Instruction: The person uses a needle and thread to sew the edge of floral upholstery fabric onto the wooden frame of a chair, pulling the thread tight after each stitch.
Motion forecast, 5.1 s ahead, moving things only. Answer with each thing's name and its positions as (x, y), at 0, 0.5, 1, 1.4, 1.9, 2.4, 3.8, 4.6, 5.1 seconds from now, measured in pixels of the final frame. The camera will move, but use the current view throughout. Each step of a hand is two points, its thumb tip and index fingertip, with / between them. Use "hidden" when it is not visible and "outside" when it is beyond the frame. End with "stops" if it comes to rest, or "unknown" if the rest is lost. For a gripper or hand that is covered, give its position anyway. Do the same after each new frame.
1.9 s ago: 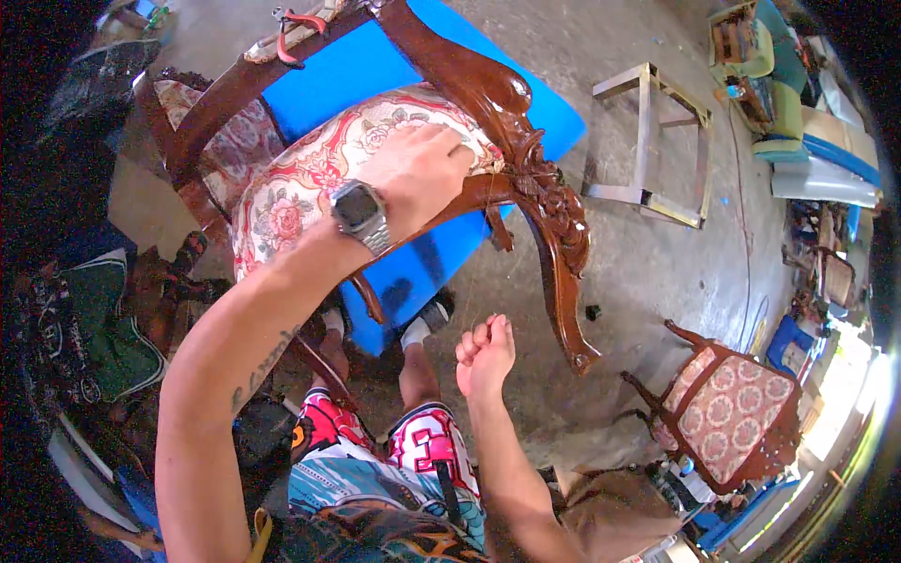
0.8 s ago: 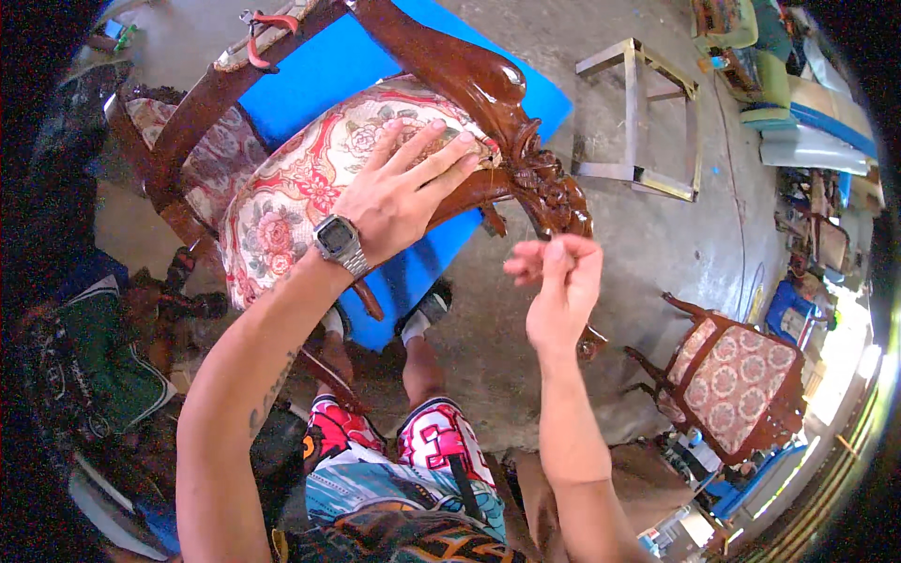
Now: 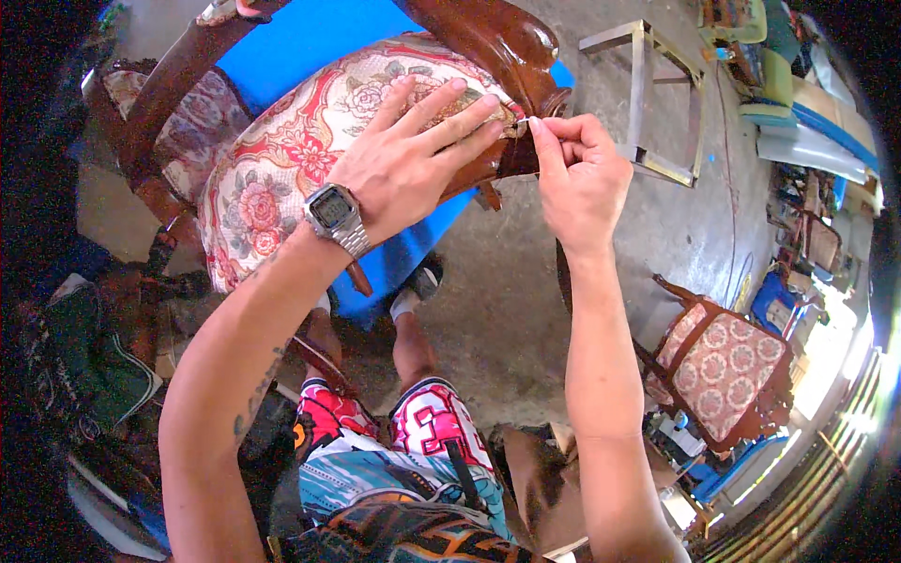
curved needle with thread: (521, 122) (521, 120) (515, 118) (516, 118) (513, 117) (511, 121) (495, 108) (506, 265) (528, 229)
right hand: (536, 123)/(543, 134) (536, 119)/(544, 131) (527, 117)/(539, 124) (528, 115)/(542, 122) (525, 116)/(540, 121) (526, 128)/(535, 129) (514, 105)/(527, 108) (584, 174)/(575, 160) (517, 252)/(533, 219)

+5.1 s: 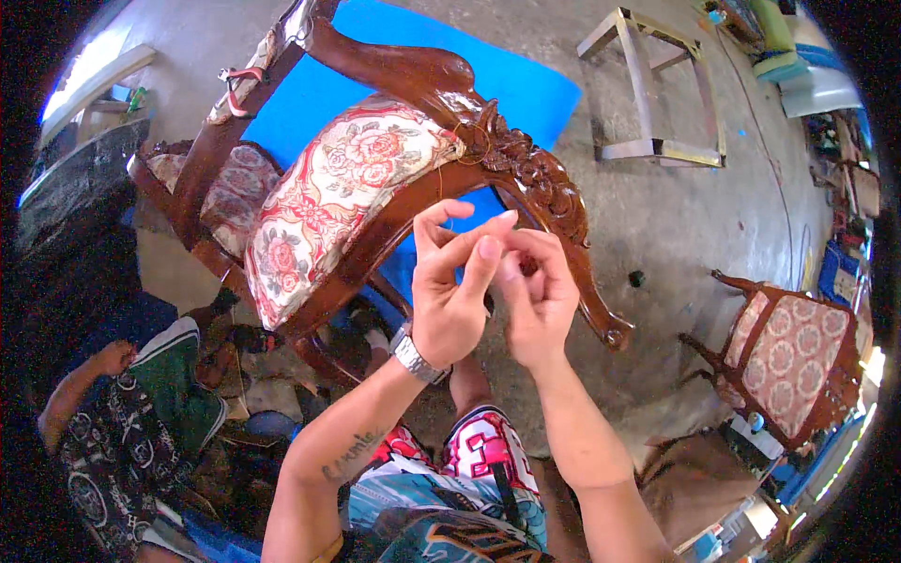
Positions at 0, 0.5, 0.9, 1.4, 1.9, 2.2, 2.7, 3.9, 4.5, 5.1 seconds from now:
curved needle with thread: (500, 242) (480, 241) (524, 223) (575, 215) (595, 263) (603, 255) (609, 277) (607, 266) (597, 267) (602, 274)
left hand: (490, 246)/(508, 226) (417, 225)/(418, 206) (468, 221)/(460, 180) (501, 275)/(499, 249) (403, 141)/(377, 85) (432, 155)/(385, 87) (470, 151)/(382, 87) (422, 167)/(417, 163) (432, 167)/(437, 145) (430, 207)/(434, 158)
right hand: (496, 266)/(507, 232) (489, 259)/(496, 241) (538, 209)/(525, 224) (601, 221)/(577, 258) (607, 269)/(602, 282) (599, 262)/(604, 277) (606, 283)/(608, 295) (600, 267)/(605, 280) (589, 272)/(594, 283) (592, 279)/(594, 286)

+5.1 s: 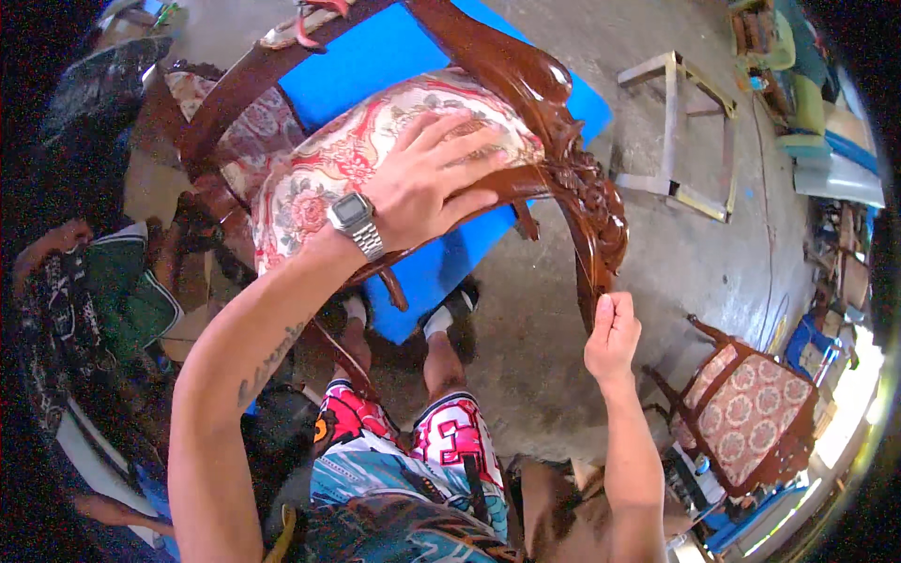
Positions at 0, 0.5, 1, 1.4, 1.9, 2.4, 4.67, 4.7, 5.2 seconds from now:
curved needle with thread: (610, 296) (610, 288) (603, 289) (624, 342) (624, 343) (624, 343) (555, 161) stops
left hand: (478, 197)/(496, 151) (477, 163)/(477, 151) (480, 155)/(485, 145) (479, 148)/(501, 132) (467, 197)/(464, 105) (493, 200)/(513, 143) (501, 219)/(527, 164) stops
right hand: (601, 298)/(599, 305) (604, 291)/(603, 300) (595, 289)/(595, 297) (588, 289)/(589, 295) (588, 286)/(586, 294) (593, 288)/(593, 295) (573, 167)/(583, 173) (575, 167)/(584, 175) (568, 174)/(577, 183)

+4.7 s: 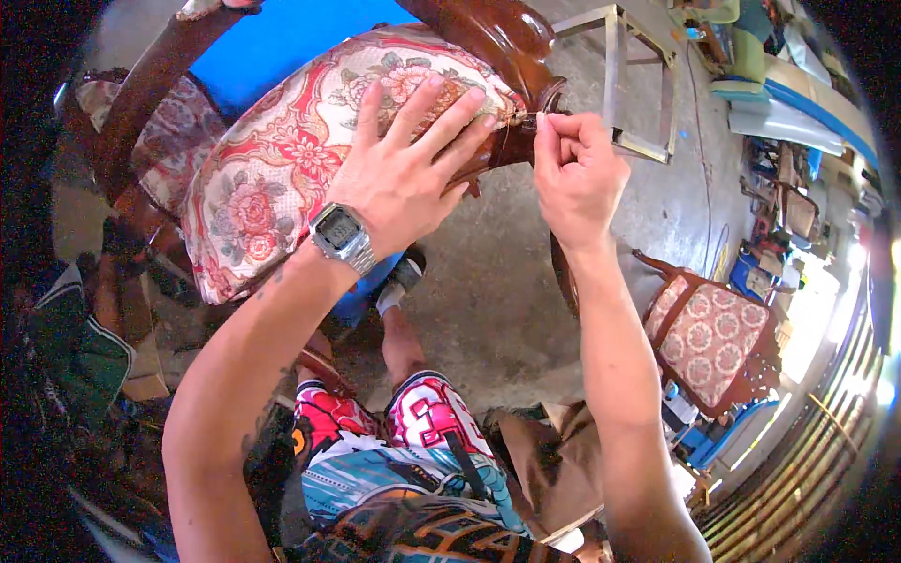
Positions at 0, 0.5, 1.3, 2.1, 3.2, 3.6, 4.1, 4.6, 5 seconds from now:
curved needle with thread: (520, 118) (525, 121) (525, 135) (534, 138) (522, 136) (528, 143) (500, 128) (499, 134) (473, 140)
left hand: (460, 185)/(488, 122) (460, 186)/(491, 124) (462, 192)/(493, 132) (471, 198)/(504, 142) unknown
right hand: (541, 123)/(551, 130) (536, 130)/(548, 140) (538, 138)/(542, 151) (545, 141)/(550, 153) (526, 144)/(531, 149) (543, 136)/(549, 145) (519, 123)/(524, 146) (516, 124)/(516, 141) (538, 114)/(531, 124)

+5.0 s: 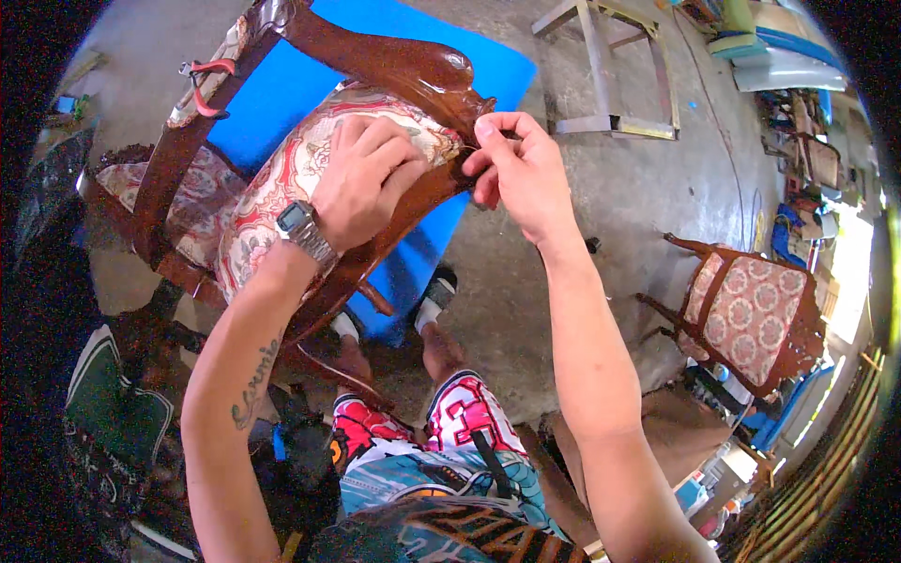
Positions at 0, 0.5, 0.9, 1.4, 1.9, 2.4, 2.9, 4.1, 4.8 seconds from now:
curved needle with thread: (429, 160) (340, 210) (410, 243) (413, 239) (486, 266) (485, 243) (503, 267) (426, 322) (437, 317)
left hand: (417, 165)/(421, 161) (303, 181)/(329, 214) (383, 231)/(416, 245) (407, 248)/(439, 232) (391, 260)/(377, 256) (437, 259)/(433, 258) (448, 302)/(452, 262) (410, 143)/(332, 54) (394, 172)/(388, 149)
right hand: (478, 123)/(481, 132) (477, 129)/(478, 131) (410, 288)/(426, 246) (410, 286)/(414, 272) (486, 265)/(475, 268) (489, 247)/(476, 253) (512, 276)/(500, 287) (421, 319)/(424, 337) (439, 313)/(442, 325)

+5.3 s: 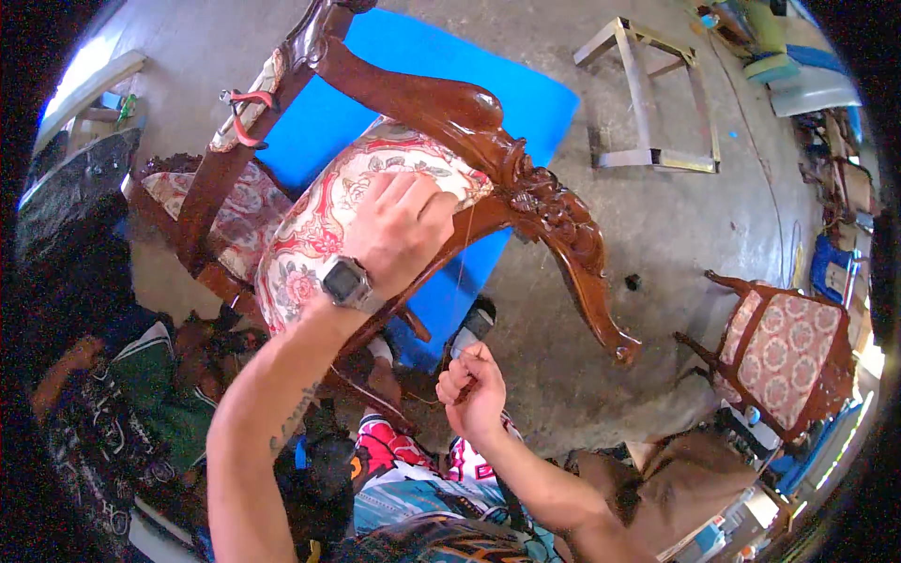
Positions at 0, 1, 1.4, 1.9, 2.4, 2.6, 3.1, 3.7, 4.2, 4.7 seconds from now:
curved needle with thread: (466, 356) (456, 353) (499, 289) (492, 188) (492, 188) (493, 187) (488, 190) (474, 193) (488, 187) (467, 187)
left hand: (441, 212)/(446, 203) (425, 238)/(448, 198) (418, 237)/(448, 204) (424, 235)/(458, 205) (426, 235)/(459, 203) (427, 235)/(459, 203) (425, 237)/(458, 206) (426, 235)/(452, 208) stops
right hand: (468, 355)/(470, 364) (462, 353)/(460, 363) (505, 284)/(498, 283) (501, 190)/(507, 199) (502, 191)/(508, 200) (502, 190)/(509, 199) (496, 191)/(503, 200) (479, 200)/(493, 199) (492, 185)/(505, 190) (479, 185)/(494, 190)

